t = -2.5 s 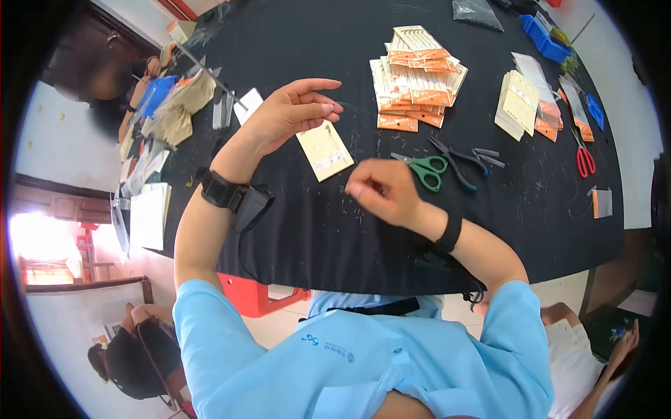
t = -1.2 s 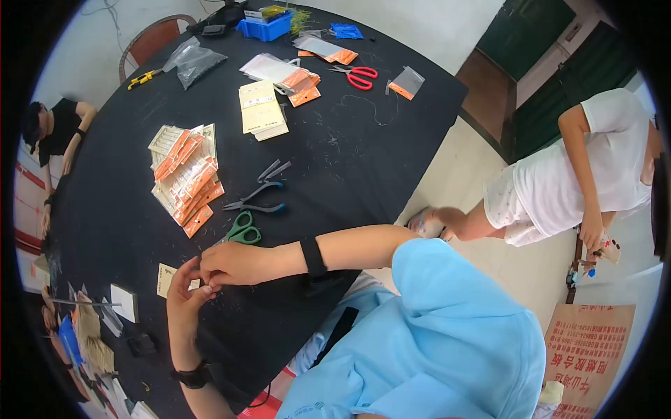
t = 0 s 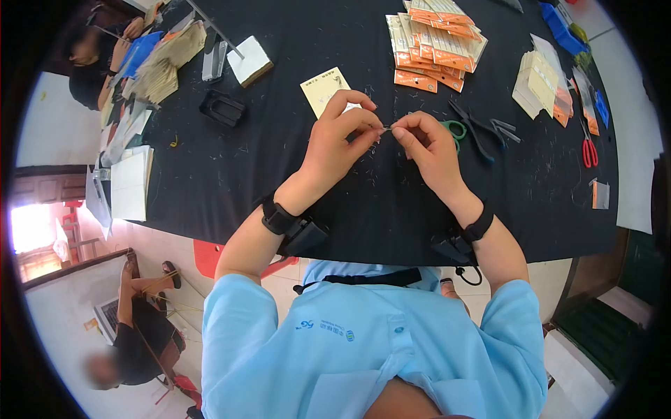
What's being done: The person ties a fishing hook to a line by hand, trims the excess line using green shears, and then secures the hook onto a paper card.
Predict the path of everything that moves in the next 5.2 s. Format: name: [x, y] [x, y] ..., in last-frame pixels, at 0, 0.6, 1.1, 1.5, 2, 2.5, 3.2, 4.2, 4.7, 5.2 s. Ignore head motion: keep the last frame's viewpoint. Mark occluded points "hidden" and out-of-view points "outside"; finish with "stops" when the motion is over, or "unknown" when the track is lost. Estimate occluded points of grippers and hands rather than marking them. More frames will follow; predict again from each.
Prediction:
thin fishing line with small hook: [385, 130] [386, 131] [387, 130] [395, 134] hidden hidden [390, 128] [383, 152] stops

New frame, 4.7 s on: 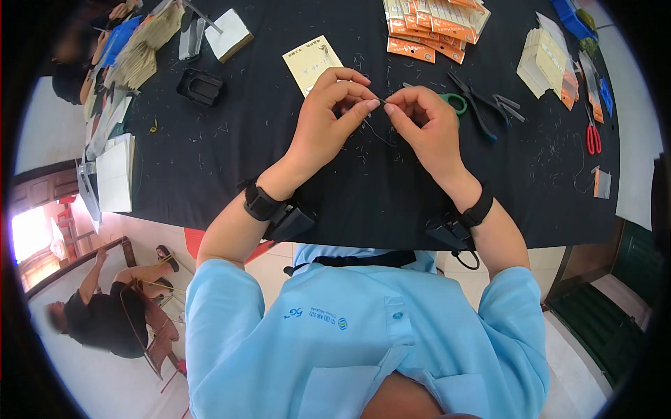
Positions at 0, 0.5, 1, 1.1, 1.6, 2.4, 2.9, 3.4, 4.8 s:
thin fishing line with small hook: [376, 128] [377, 128] [378, 130] [378, 130] [379, 132] [377, 134] [378, 134] [379, 123] [382, 114]

